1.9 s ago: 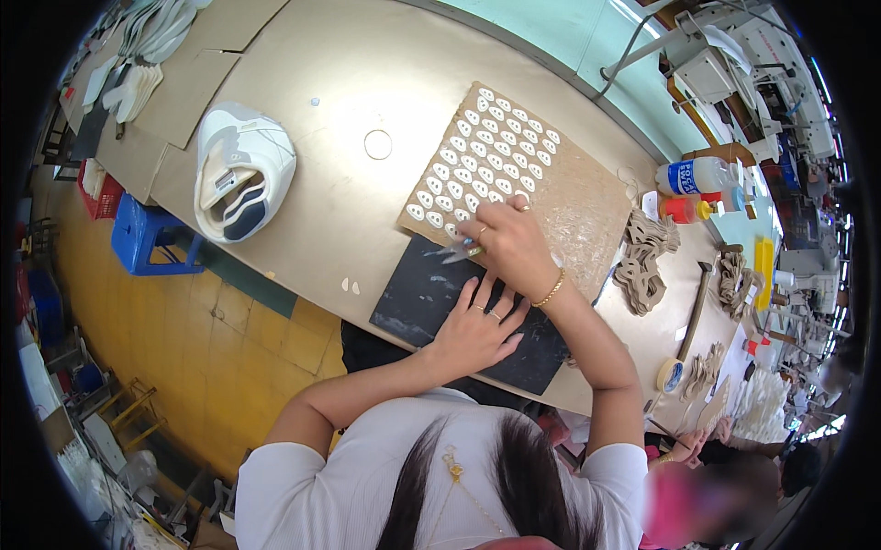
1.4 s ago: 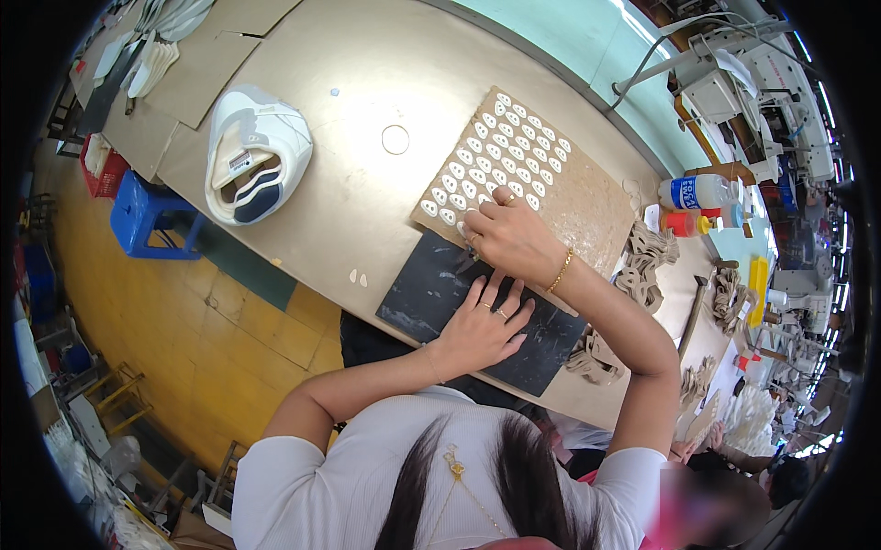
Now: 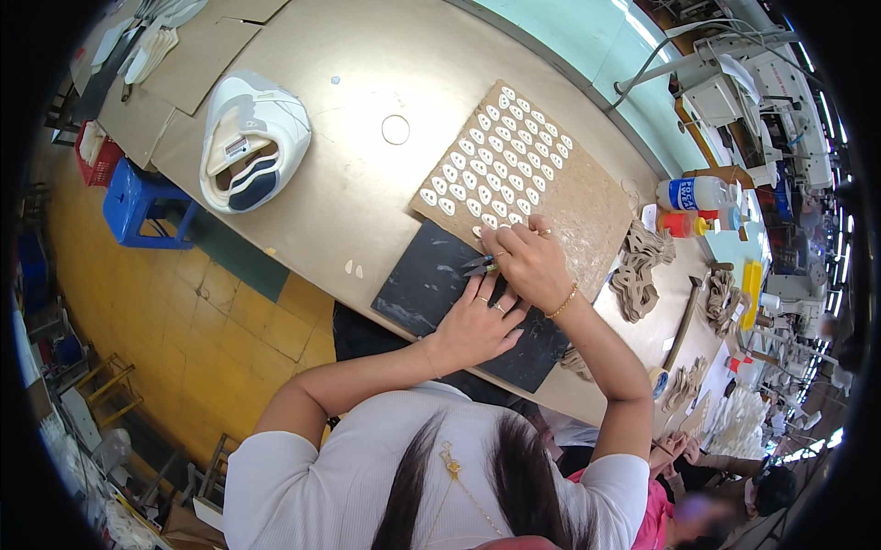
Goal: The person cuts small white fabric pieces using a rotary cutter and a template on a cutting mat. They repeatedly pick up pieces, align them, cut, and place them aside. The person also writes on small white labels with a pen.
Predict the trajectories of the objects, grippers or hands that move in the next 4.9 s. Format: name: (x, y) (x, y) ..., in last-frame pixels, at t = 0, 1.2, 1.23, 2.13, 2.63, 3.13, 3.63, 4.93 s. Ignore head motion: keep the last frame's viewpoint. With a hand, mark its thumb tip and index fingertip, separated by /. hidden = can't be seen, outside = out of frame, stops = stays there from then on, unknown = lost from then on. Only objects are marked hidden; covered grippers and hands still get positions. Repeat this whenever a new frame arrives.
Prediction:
small thread snips: (482, 267) (524, 202) (525, 201) (539, 162) (554, 138) (452, 233) (449, 236) (503, 104)
right hand: (497, 253)/(488, 231) (518, 208)/(521, 200) (520, 205)/(523, 198) (540, 164)/(545, 162) (542, 146)/(546, 142) (465, 219)/(456, 206) (462, 211)/(459, 208) (517, 102)/(522, 105)

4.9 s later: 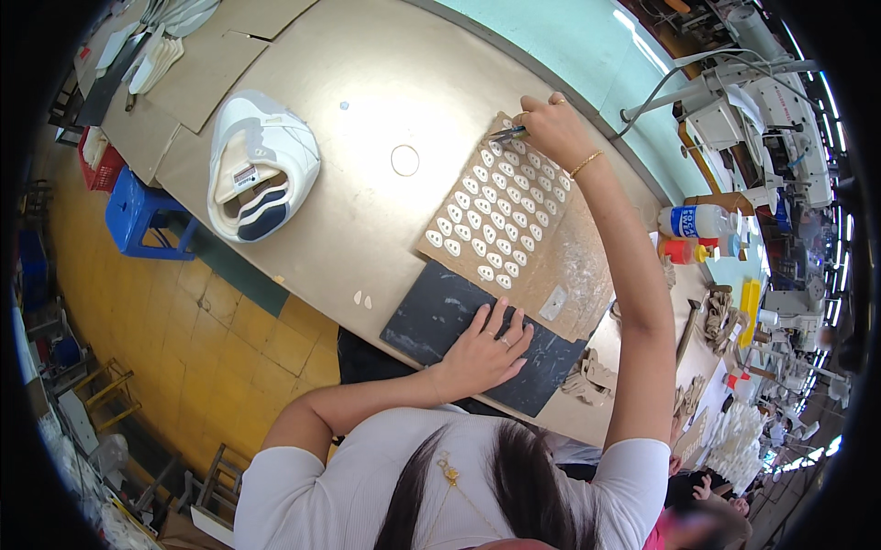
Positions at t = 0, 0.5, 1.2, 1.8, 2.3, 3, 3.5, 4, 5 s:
small thread snips: (511, 132) (521, 110) (458, 290) (454, 295) (453, 298) (463, 283) (532, 265) (499, 256) (536, 216)
cardboard sheet with rows of white pieces: (530, 227) (530, 227) (531, 221) (538, 243) stops
left hand: (520, 362)/(528, 328) (520, 361)/(528, 327) (507, 367)/(520, 338) (498, 375)/(515, 353) (487, 374)/(504, 357) (468, 329)/(470, 293) (471, 280)/(483, 259) (485, 362)/(497, 328) unknown
right hand: (525, 131)/(530, 133) (530, 116)/(528, 109) (480, 289)/(478, 252) (472, 294)/(479, 260) (460, 301)/(473, 267) (464, 291)/(471, 270) (519, 268)/(533, 247) (497, 255)/(501, 245) (535, 220)/(537, 214)

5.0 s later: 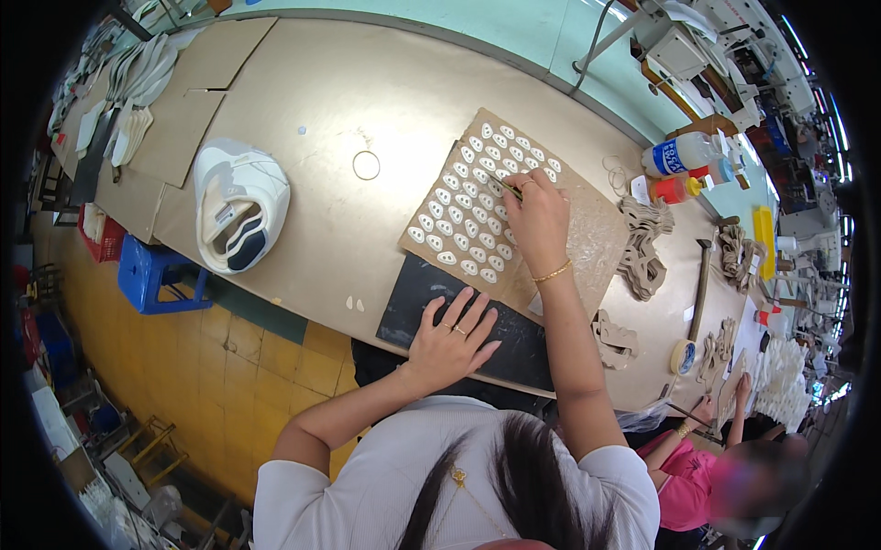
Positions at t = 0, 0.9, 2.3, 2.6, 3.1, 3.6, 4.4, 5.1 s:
small thread snips: (508, 187) (532, 151) (473, 216) (457, 236) (607, 235) (608, 239) hidden hidden
right hand: (508, 192)/(508, 185) (529, 155)/(527, 148) (469, 221)/(469, 214) (456, 240)/(455, 233) (601, 246)/(608, 240) (603, 251)/(614, 245) (534, 340)/(539, 341) (510, 321)/(524, 315)

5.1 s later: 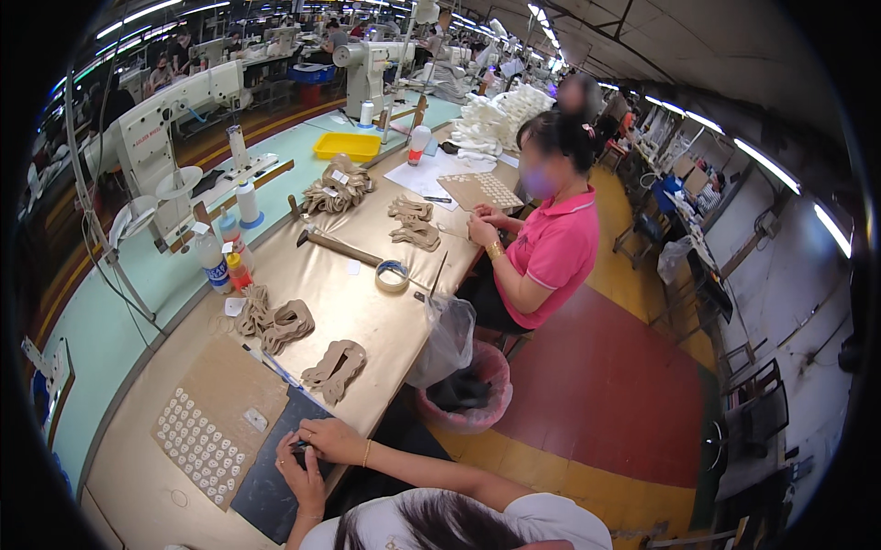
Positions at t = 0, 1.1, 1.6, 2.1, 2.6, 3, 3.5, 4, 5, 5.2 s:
small thread snips: hidden hidden hidden hidden (291, 455) (302, 435) (317, 410) (323, 397) (276, 436) (238, 443)
left hand: (309, 450)/(296, 438) (310, 455)/(285, 440) (306, 461)/(295, 455) (288, 458)/(291, 461) (287, 457)/(283, 449) (299, 456)/(279, 441) (314, 448)/(310, 445) (309, 459)/(285, 450) (299, 464)/(270, 454) (300, 461)/(272, 452)
right hand: (307, 448)/(301, 437) (307, 453)/(296, 441) (309, 467)/(302, 457) (303, 464)/(296, 450) (302, 460)/(296, 451) (304, 452)/(297, 446) (316, 423)/(311, 416) (328, 411)/(310, 397) (279, 445)/(259, 431) (247, 439)/(237, 435)

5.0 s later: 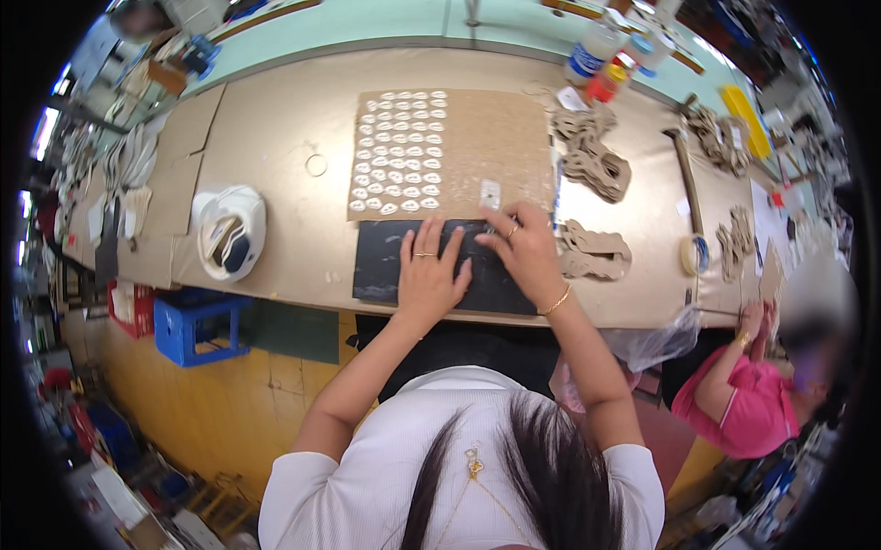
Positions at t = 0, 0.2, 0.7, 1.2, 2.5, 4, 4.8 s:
small thread snips: (490, 231) (447, 193) (435, 193) (447, 188) hidden (629, 271) (527, 276)
small white two-hole piece: (429, 203) (429, 203) (429, 203) (436, 203) hidden (492, 264) (492, 266)
beige wavy fabric cutout: (595, 250) (595, 250) (595, 250) (595, 250) (595, 250) (597, 248) (502, 276)
left hand: (465, 264)/(457, 230) (471, 264)/(460, 231) (476, 264)/(465, 233) (478, 262)/(468, 232) (481, 294)/(489, 273) (471, 280)/(480, 258) (471, 294)/(480, 275)
right hand: (481, 239)/(482, 210) (460, 200)/(456, 187) (442, 194)/(438, 191) (454, 195)/(447, 180) (495, 266)/(496, 260) (613, 257)/(613, 254) (501, 266)/(508, 277)

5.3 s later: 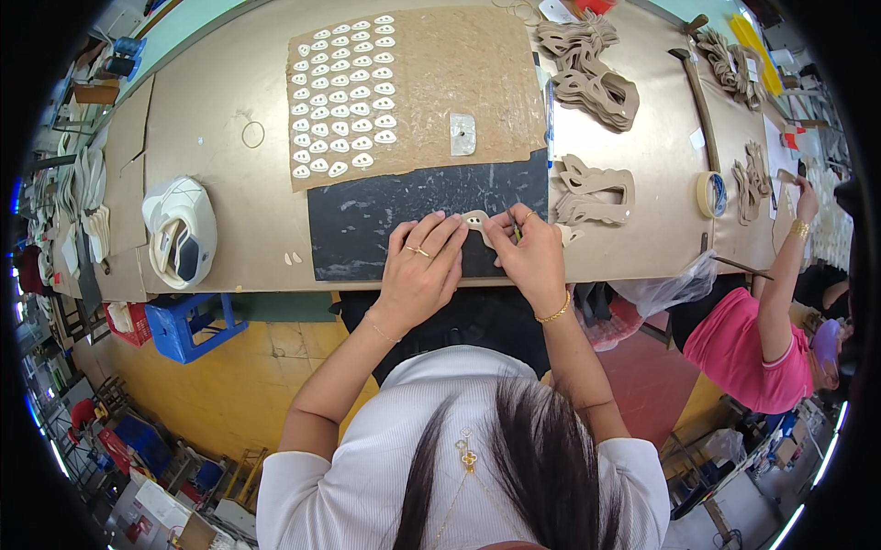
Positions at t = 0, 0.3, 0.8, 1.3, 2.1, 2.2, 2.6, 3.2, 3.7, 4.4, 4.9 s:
small thread snips: (516, 231) (518, 228) (520, 222) (519, 221) (503, 210) (518, 204) (518, 211) (514, 205) (567, 258) (677, 237) (696, 223)
beige wavy fabric cutout: (487, 230) (488, 231) (489, 232) (491, 234) (487, 223) (496, 232) (503, 242) (510, 247) (517, 255) (659, 220) (672, 191)
left hand: (453, 254)/(464, 227) (456, 258)/(465, 225) (459, 261)/(469, 226) (460, 264)/(469, 228) (475, 263)/(477, 234) (475, 262)/(476, 233) (472, 263)/(475, 231) (474, 262)/(485, 226) (478, 264)/(481, 220) (478, 261)/(483, 217) (473, 256)/(483, 221)
right hand: (486, 222)/(497, 231) (485, 222)/(497, 229) (488, 225)/(499, 229) (491, 220)/(501, 229) (498, 211)/(511, 202) (498, 207)/(513, 198) (489, 215)/(507, 209) (489, 207)/(508, 201) (547, 250)/(551, 268) (656, 228)/(663, 225) (685, 211)/(681, 215)

